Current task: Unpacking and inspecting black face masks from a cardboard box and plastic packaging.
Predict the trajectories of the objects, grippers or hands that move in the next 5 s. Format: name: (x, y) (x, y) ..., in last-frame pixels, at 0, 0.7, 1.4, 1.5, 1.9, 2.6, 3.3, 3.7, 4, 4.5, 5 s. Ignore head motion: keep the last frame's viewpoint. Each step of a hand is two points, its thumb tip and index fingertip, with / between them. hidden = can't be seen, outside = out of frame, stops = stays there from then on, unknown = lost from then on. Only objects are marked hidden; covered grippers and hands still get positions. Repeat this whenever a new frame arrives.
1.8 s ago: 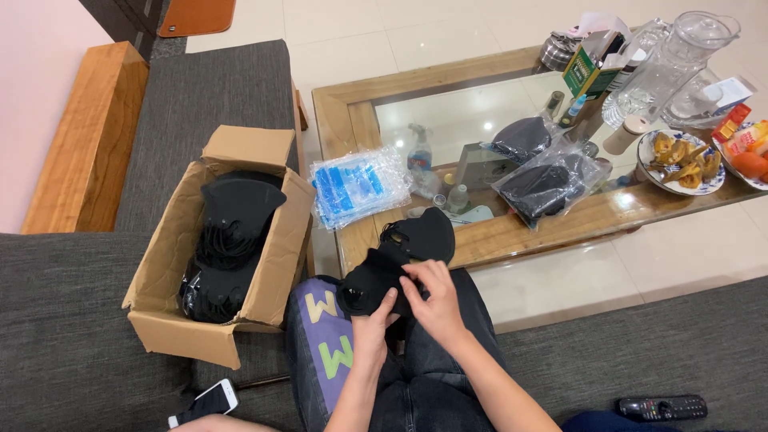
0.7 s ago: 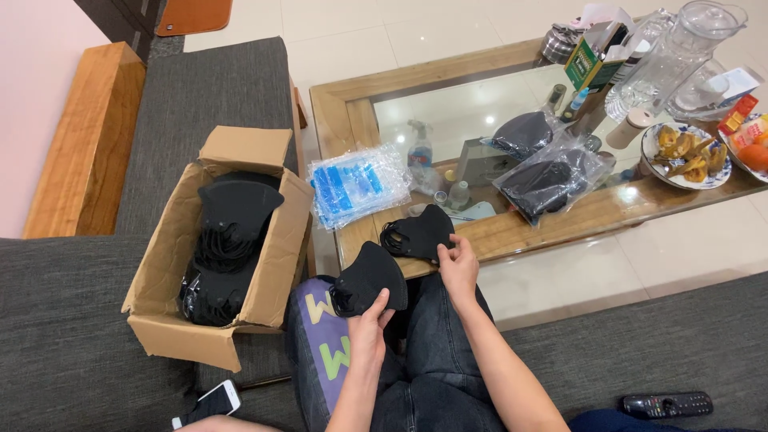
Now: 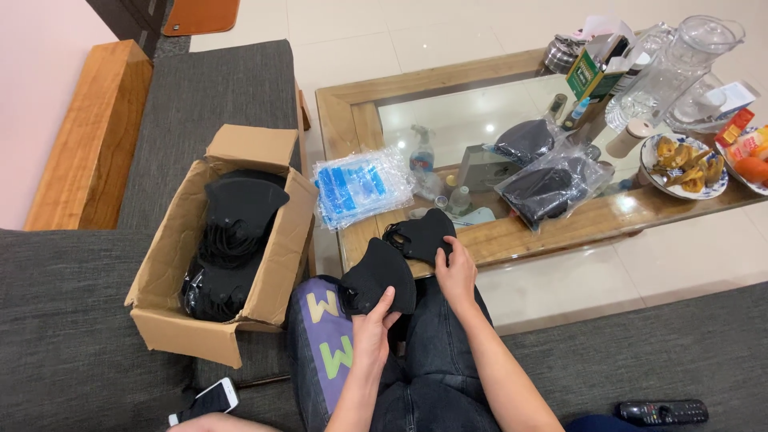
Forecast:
stack of black face masks: (378, 281) (391, 289) (391, 288) (386, 288) (376, 282) (365, 283) (371, 282) (379, 281) (397, 291) (395, 295) (368, 287)
black face mask: hidden (391, 286) (391, 286) (386, 286) (371, 287) (424, 237) stops
black face mask: hidden hidden hidden hidden hidden hidden hidden hidden (397, 293) (393, 300) (363, 294)
left hand: (391, 291)/(373, 275) (411, 301)/(398, 283) (409, 301)/(395, 284) (403, 297)/(389, 282) (392, 292)/(379, 279) (379, 292)/(359, 279) (386, 293)/(365, 277) (391, 293)/(374, 278) (415, 302)/(402, 285) (414, 305)/(401, 289) (392, 300)/(378, 288)
right hand: (440, 250)/(445, 239) (420, 260)/(414, 245) (415, 267)/(412, 250) (411, 274)/(408, 256) (401, 288)/(395, 281) (443, 249)/(447, 243) (443, 252)/(445, 237) (440, 252)/(438, 244) (418, 264)/(416, 245) (414, 274)/(414, 266) (399, 297)/(399, 287)

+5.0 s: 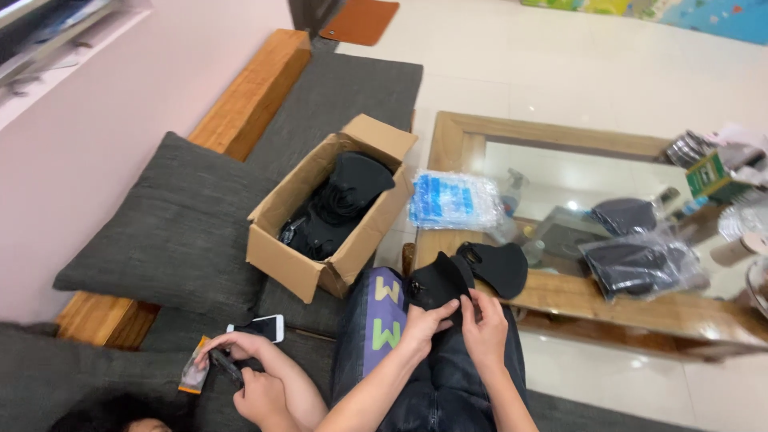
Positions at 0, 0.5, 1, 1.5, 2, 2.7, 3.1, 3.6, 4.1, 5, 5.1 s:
stack of black face masks: (438, 283) (420, 289) (428, 289) (435, 289) (459, 293) (449, 301) (431, 284) (433, 288) (437, 290) (449, 292) (453, 294)
black face mask: (437, 283) (496, 258) (498, 263) (499, 260) (508, 262) (508, 262) (508, 262) hidden hidden hidden hidden
black face mask: hidden hidden hidden hidden hidden (456, 296) (434, 283) (503, 260) (507, 262) (519, 257) (519, 257)
left hand: (457, 302)/(445, 288) (434, 301)/(417, 287) (442, 302)/(427, 287) (445, 306)/(434, 286) (466, 308)/(455, 287) (466, 311)/(451, 293) (448, 299)/(434, 286) (442, 300)/(432, 286) (445, 303)/(435, 287) (456, 301)/(449, 289) (458, 304)/(453, 290)
right hand: (465, 301)/(466, 293) (505, 272)/(506, 271) (513, 277)/(525, 275) (512, 275)/(527, 269) (524, 280)/(532, 273) (479, 282)/(479, 271) (455, 296)/(453, 287) (511, 272)/(519, 269) (524, 275)/(531, 270) (491, 274)/(489, 266) (486, 276)/(487, 266)

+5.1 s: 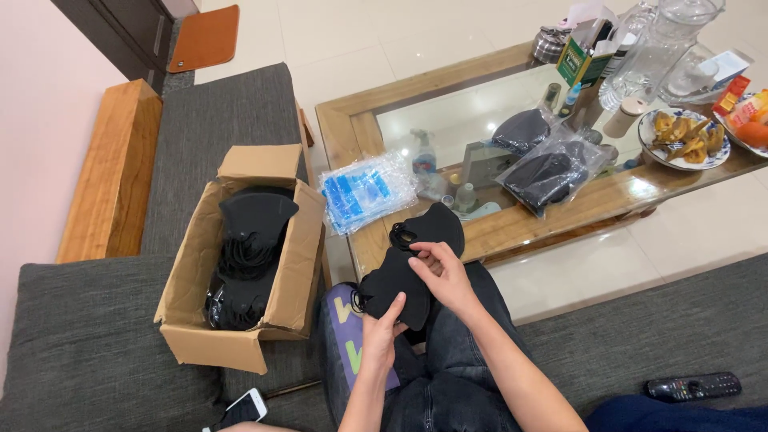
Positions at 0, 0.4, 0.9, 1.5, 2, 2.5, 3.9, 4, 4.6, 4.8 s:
black face mask: (395, 289) (394, 293) (381, 290) (431, 231) (432, 234) (434, 223) (434, 223) hidden hidden hidden
black face mask: hidden hidden hidden hidden hidden (397, 281) (409, 238) (419, 229) stops
right hand: (413, 261)/(410, 249) (408, 271)/(406, 265) (404, 280)/(400, 272) (450, 236)/(456, 228) (450, 240)/(453, 231) (433, 247)/(426, 245) (428, 253)/(433, 253) (436, 245)/(440, 245) (442, 241)/(447, 228) (440, 243)/(446, 229)

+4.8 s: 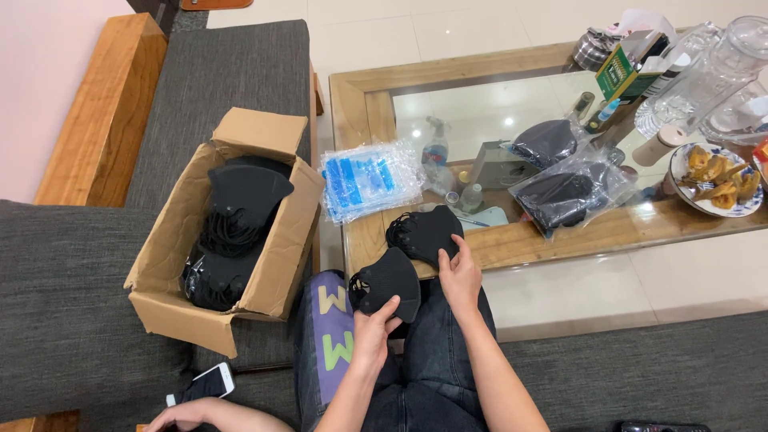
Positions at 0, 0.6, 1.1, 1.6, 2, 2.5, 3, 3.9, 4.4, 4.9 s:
stack of black face masks: (386, 286) (385, 283) (394, 296) (389, 292) (377, 285) (374, 282) (378, 284) (380, 287) (390, 291) (394, 301)
black face mask: hidden (382, 289) (394, 298) (391, 291) (379, 292) (432, 235) (429, 235) (430, 243) stops
left hand: (397, 299)/(389, 286) (395, 297)/(387, 283) (407, 308)/(403, 294) (401, 302)/(392, 288) (389, 297)/(374, 284) (385, 296)/(370, 282) (389, 297)/(373, 284) (391, 300)/(375, 281) (398, 300)/(390, 287) (405, 305)/(402, 298)
right hand: (443, 252)/(451, 238) (404, 287)/(407, 260) (422, 271)/(423, 248) (417, 282)/(413, 271) (413, 282)/(409, 276) (449, 243)/(457, 235) (448, 247)/(457, 231) (414, 251)/(411, 228) (418, 252)/(410, 237) (413, 274)/(409, 266)

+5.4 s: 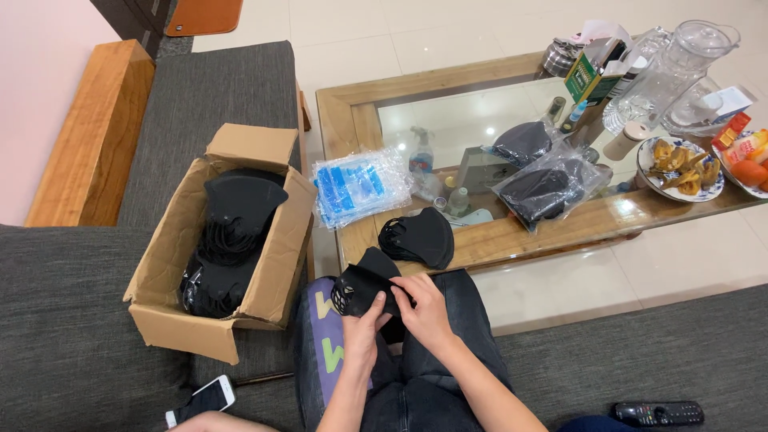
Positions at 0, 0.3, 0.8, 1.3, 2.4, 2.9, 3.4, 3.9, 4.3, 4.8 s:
stack of black face masks: (367, 284) (370, 285) (367, 286) (373, 287) (386, 291) (391, 301) (371, 289) (366, 291) (372, 292) (376, 292)
black face mask: (366, 289) (372, 285) (420, 233) (419, 234) (419, 234) (419, 234) (419, 234) hidden hidden hidden
black face mask: hidden hidden hidden hidden (387, 291) (392, 299) (371, 288) (403, 239) (420, 235) (419, 235)
left hand: (382, 295)/(371, 283) (378, 297)/(370, 286) (379, 296)/(371, 287) (383, 299)/(371, 287) (395, 299)/(390, 292) (402, 306)/(398, 310) (384, 296)/(380, 295) (375, 300)/(363, 289) (382, 301)/(372, 291) (386, 302)/(376, 291)
right hand: (394, 288)/(390, 281) (410, 268)/(405, 263) (439, 243)/(447, 233) (427, 248)/(434, 222) (409, 264)/(403, 249) (407, 269)/(404, 264) (394, 297)/(393, 287) (417, 254)/(423, 253) (435, 247)/(445, 238) (433, 250)/(445, 229)

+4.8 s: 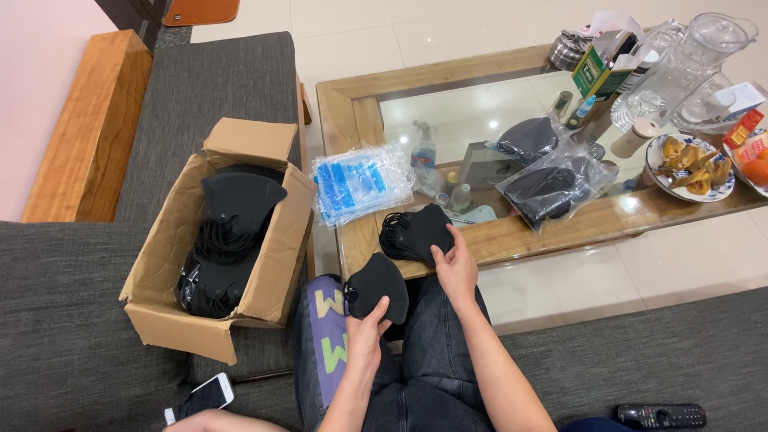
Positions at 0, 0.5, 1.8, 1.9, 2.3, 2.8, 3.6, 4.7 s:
stack of black face masks: (377, 289) (380, 288) (393, 298) (388, 296) (376, 286) (373, 286) (379, 287) (400, 295)
black face mask: hidden (380, 289) (394, 297) (390, 290) (378, 294) (421, 232) stops
left hand: (386, 300)/(377, 288) (389, 298)/(381, 287) (403, 308)/(399, 303) (397, 304)/(394, 297) (392, 302)/(387, 292) (383, 299)/(378, 292) (389, 299)/(386, 292) (408, 311)/(406, 315)
right hand: (435, 248)/(447, 226) (433, 250)/(438, 234) (411, 279)/(410, 270) (408, 284)/(408, 272) (406, 284)/(399, 279) (441, 240)/(446, 233) (438, 242)/(441, 230) (411, 264)/(407, 260)

